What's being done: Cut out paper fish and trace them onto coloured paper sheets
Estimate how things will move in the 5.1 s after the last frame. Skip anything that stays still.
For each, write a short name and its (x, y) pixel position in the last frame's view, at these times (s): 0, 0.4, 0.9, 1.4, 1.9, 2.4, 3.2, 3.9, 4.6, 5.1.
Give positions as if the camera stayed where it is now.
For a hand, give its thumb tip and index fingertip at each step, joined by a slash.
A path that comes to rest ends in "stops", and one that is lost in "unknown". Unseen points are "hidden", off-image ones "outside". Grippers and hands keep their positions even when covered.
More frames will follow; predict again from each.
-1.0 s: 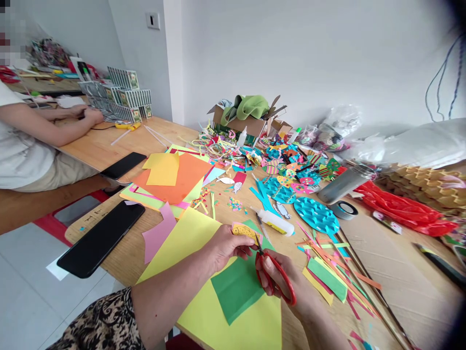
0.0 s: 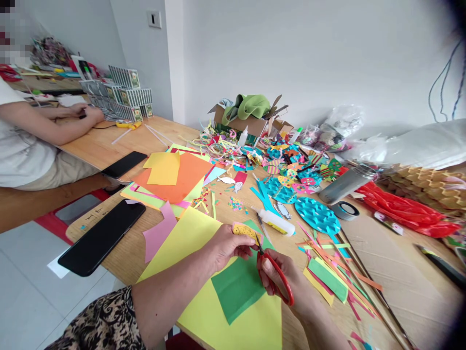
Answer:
yellow patterned paper fish: (245, 230) (245, 231) (248, 235) (249, 235) (250, 250) (250, 255) stops
left hand: (258, 242)/(260, 239) (259, 243)/(261, 240) (257, 234)/(257, 235) (255, 233)/(244, 228) (263, 239)/(254, 240) (261, 242)/(253, 241) stops
right hand: (257, 260)/(262, 272) (258, 260)/(264, 274) (260, 259)/(265, 273) (265, 257)/(263, 272) (267, 255)/(262, 271) (269, 255)/(261, 274) (265, 260)/(264, 279) (263, 262)/(264, 278) stops

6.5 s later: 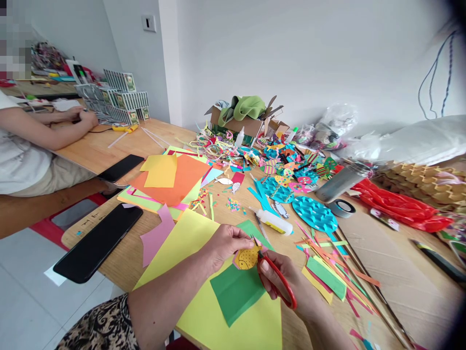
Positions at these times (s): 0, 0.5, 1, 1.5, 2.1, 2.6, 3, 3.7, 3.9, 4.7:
red-handled scissors: (272, 271) (272, 271) (272, 271) (273, 266) (271, 260) (267, 266) (266, 270) (266, 270) (270, 273) (282, 259)
yellow patterned paper fish: (247, 257) (247, 256) (247, 256) (249, 251) (247, 228) (243, 224) (242, 225) (243, 229) (243, 228) (257, 242)
left hand: (258, 245)/(251, 244) (258, 245)/(251, 245) (258, 244)/(251, 244) (263, 251)/(255, 251) (248, 231)/(244, 230) (250, 229)/(244, 226) (245, 229)/(232, 202) (242, 230)/(246, 218) (238, 228)/(244, 218) (260, 244)/(254, 223)
right hand: (257, 263)/(263, 276) (257, 262)/(264, 277) (256, 262)/(263, 276) (258, 258)/(264, 270) (258, 254)/(265, 269) (255, 254)/(259, 272) (254, 257)/(256, 279) (255, 255)/(256, 278) (259, 258)/(260, 282) (263, 254)/(271, 250)

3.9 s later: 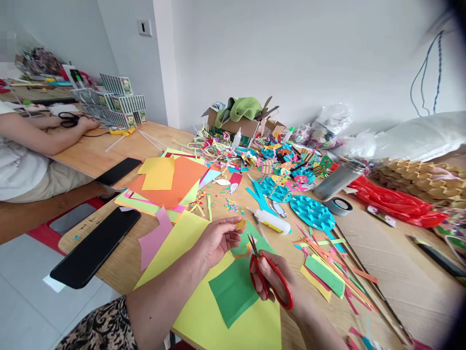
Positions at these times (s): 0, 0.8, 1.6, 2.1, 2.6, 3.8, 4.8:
red-handled scissors: (267, 272) (279, 259) (280, 259) (279, 258) (279, 259) (265, 271) (265, 270)
yellow patterned paper fish: (240, 228) (254, 242) (255, 243) (256, 248) (254, 244) (242, 225) (240, 227)
left hand: (236, 228)/(241, 219) (258, 244)/(252, 223) (257, 242)/(258, 239) (256, 244)/(258, 240) (255, 243)/(256, 240) (249, 235)/(242, 215) (251, 241)/(246, 228)
right hand: (256, 258)/(258, 281) (260, 254)/(268, 250) (262, 254)/(266, 250) (263, 253)/(266, 251) (262, 255)/(266, 250) (247, 262)/(258, 280) (246, 263)/(259, 278)

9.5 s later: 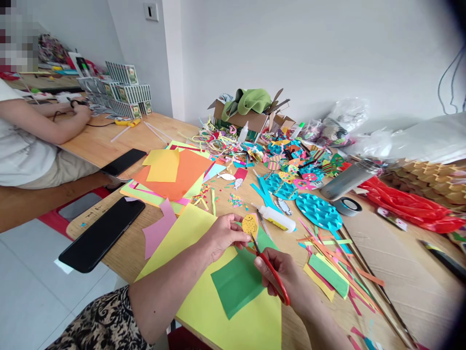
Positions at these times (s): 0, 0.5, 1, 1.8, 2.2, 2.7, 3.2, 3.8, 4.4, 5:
yellow patterned paper fish: (250, 226) (251, 225) (252, 226) (253, 228) (253, 228) (253, 228) (253, 228) (253, 228) (245, 232) (248, 236)
left hand: (253, 240)/(247, 223) (254, 238)/(247, 223) (254, 241)/(248, 224) (256, 240)/(248, 225) (254, 241)/(248, 226) (253, 240)/(248, 225) (256, 241)/(247, 224) (257, 231)/(247, 223) (248, 230)/(247, 221) (257, 239)/(251, 223)
right hand: (248, 259)/(264, 271) (249, 259)/(263, 272) (248, 259)/(263, 272) (249, 259)/(262, 274) (247, 261)/(262, 273) (248, 261)/(263, 273) (249, 259)/(263, 271) (249, 260)/(264, 272) (245, 270)/(261, 279) (261, 251)/(262, 272)

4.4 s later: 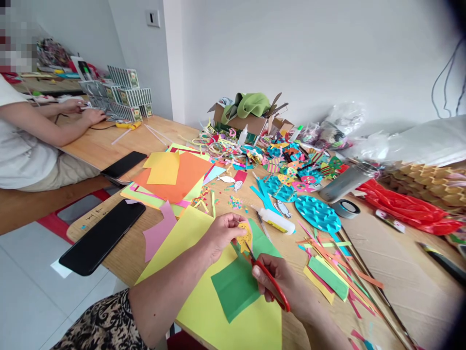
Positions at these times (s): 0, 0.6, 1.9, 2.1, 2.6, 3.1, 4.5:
red-handled scissors: (265, 276) (274, 270) stops
yellow patterned paper fish: (245, 234) (248, 239) (249, 243) stops
left hand: (248, 233)/(247, 223) (257, 241)/(251, 225) stops
right hand: (245, 272)/(261, 281) (261, 253)/(262, 274) (258, 253)/(259, 276) (259, 254)/(258, 277) (259, 255)/(258, 276) (258, 256)/(261, 277) (256, 259)/(263, 275)

